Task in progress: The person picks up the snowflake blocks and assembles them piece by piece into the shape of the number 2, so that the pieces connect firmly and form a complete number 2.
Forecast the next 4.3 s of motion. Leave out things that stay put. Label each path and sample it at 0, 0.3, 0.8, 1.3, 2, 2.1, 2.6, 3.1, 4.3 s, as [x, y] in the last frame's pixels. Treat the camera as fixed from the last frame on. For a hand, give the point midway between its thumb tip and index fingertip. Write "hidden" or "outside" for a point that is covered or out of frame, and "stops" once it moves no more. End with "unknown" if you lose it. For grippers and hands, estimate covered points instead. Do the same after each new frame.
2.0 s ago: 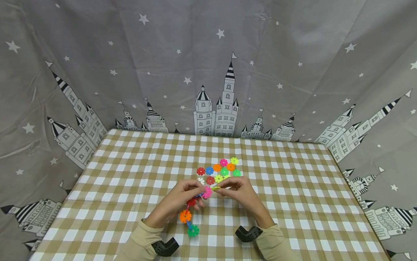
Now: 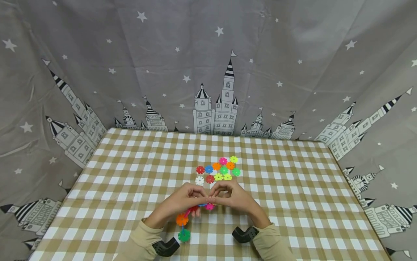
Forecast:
multicolored snowflake block chain: [193, 210] [195, 198] [224, 161] [218, 167] [213, 173] [210, 180] [197, 212] [193, 206] [191, 205]
yellow snowflake block: [217, 202] [218, 206] [224, 184] [224, 190] [229, 189] [231, 192] [220, 205] [215, 192] [216, 189]
left hand: [203, 199] [193, 178] [166, 156] [180, 162] [181, 166] [182, 167] [205, 201] [202, 194] [201, 193]
right hand: [202, 198] [203, 195] [218, 175] [217, 179] [216, 180] [215, 183] [204, 199] [207, 191] [207, 191]

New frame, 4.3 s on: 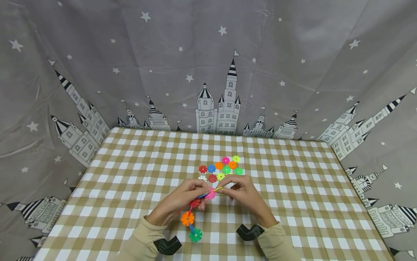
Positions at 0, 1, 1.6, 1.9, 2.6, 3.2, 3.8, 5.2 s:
yellow snowflake block: [218, 188] [217, 182] [215, 186] [214, 187] [214, 186] [212, 181] stops
yellow snowflake block: [230, 176] [230, 176] [230, 176] [230, 176] [230, 176] [230, 176] [230, 177] [219, 180]
left hand: [203, 192] [197, 182] stops
right hand: [210, 190] [211, 183] [208, 187] [207, 187] [206, 185] [225, 177] [223, 178] [212, 178]

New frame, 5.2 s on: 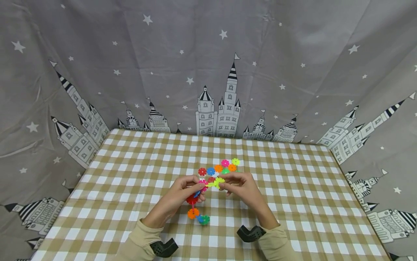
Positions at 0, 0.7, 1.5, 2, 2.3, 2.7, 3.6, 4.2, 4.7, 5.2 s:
yellow snowflake block: [210, 185] [209, 184] [205, 183] [205, 182] [204, 182] [205, 182] [205, 184] [203, 180] stops
yellow snowflake block: [219, 183] [217, 183] [213, 181] [212, 181] [212, 181] [213, 180] [214, 183] [210, 179] stops
light green snowflake block: [238, 174] [238, 174] [238, 174] [235, 177] [231, 175] [225, 180] [222, 183] [219, 178] stops
left hand: [197, 187] [196, 186] [192, 183] [192, 182] [192, 182] [192, 182] [193, 183] [190, 181] stops
right hand: [211, 181] [215, 173] [230, 174] [228, 176] [225, 176] [218, 180] [214, 183] [216, 178] [212, 179] [215, 181]

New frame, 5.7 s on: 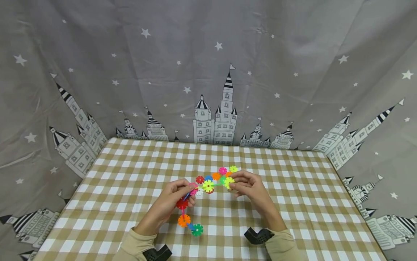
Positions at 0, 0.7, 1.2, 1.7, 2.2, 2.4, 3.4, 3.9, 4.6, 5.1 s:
yellow snowflake block: [229, 183] [226, 184] [225, 185] [223, 185] [222, 184] [220, 182] [220, 182] [219, 181] [219, 182] [222, 181]
red snowflake block: [209, 191] [209, 191] [209, 191] [209, 191] [209, 191] [209, 191] [213, 195] [230, 182] stops
right hand: [222, 180] [219, 181] [217, 183] [217, 183] [217, 177] [217, 177] [204, 194] [222, 180] [220, 183] [219, 179]

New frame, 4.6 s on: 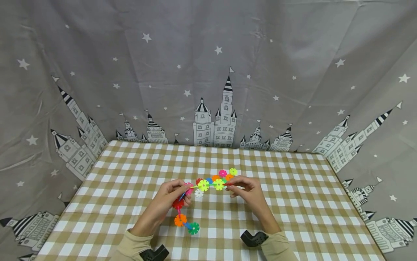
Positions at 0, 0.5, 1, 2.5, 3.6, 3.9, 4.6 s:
multicolored snowflake block chain: [179, 204] [181, 205] [186, 219] [173, 236] [172, 228] stops
yellow snowflake block: [195, 187] [198, 189] [198, 199] hidden hidden hidden hidden
yellow snowflake block: [203, 186] [206, 187] [206, 194] [187, 209] [179, 202] [181, 203] [183, 206]
yellow snowflake block: [219, 184] [222, 184] [221, 188] [200, 200] [190, 189] [193, 191] [196, 194]
light green snowflake block: [211, 185] [214, 185] [214, 191] [193, 205] [184, 196] [187, 198] [190, 202]
red snowflake block: [229, 184] [230, 181] [229, 183] [208, 196] [194, 184] [198, 187] [203, 190]
white snowflake block: [199, 192] [199, 192] [199, 192] [199, 192] [199, 192] [215, 186] [211, 185]
left hand: [183, 188] [186, 189] [193, 190] [194, 196] [183, 187] [186, 189] [188, 193]
right hand: [220, 185] [219, 181] [216, 184] [199, 196] [195, 194] [208, 182] [204, 182]

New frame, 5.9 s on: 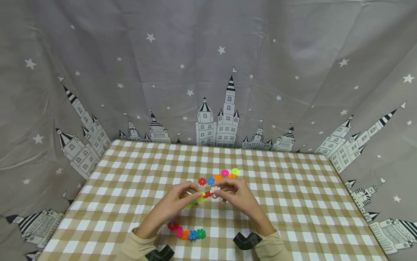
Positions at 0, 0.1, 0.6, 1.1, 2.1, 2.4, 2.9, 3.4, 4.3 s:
multicolored snowflake block chain: [173, 225] [174, 223] [183, 207] [181, 187] [186, 179] [186, 179] [186, 179] [186, 178] [188, 176]
yellow snowflake block: [190, 205] [189, 204] [199, 189] [203, 195] [199, 196] stops
yellow snowflake block: [201, 198] [202, 194] [213, 188] [210, 207] [199, 210] [199, 210] [199, 210] [199, 209] [194, 209]
light green snowflake block: [195, 203] [197, 200] [206, 189] [207, 201] [199, 203] [199, 203] [199, 203] [199, 202] [195, 202]
red snowflake block: [208, 194] [210, 193] [220, 189] [215, 215] [199, 218] [199, 218] [199, 218] [199, 217] [193, 217]
white snowflake block: [215, 191] [217, 191] [227, 190] [218, 222] [198, 227] [200, 227] [200, 225] [199, 225] [192, 226]
light green snowflake block: [226, 181] [226, 181] [226, 181] [226, 181] [226, 181] [226, 182] [213, 210] [206, 218] [198, 220]
left hand: [193, 192] [190, 192] [178, 200] [176, 182] [186, 209] [190, 222] [190, 222] [190, 225] [184, 225]
right hand: [206, 189] [208, 188] [219, 186] [207, 214] [218, 182] [217, 183] [206, 207] [201, 217] [190, 219]

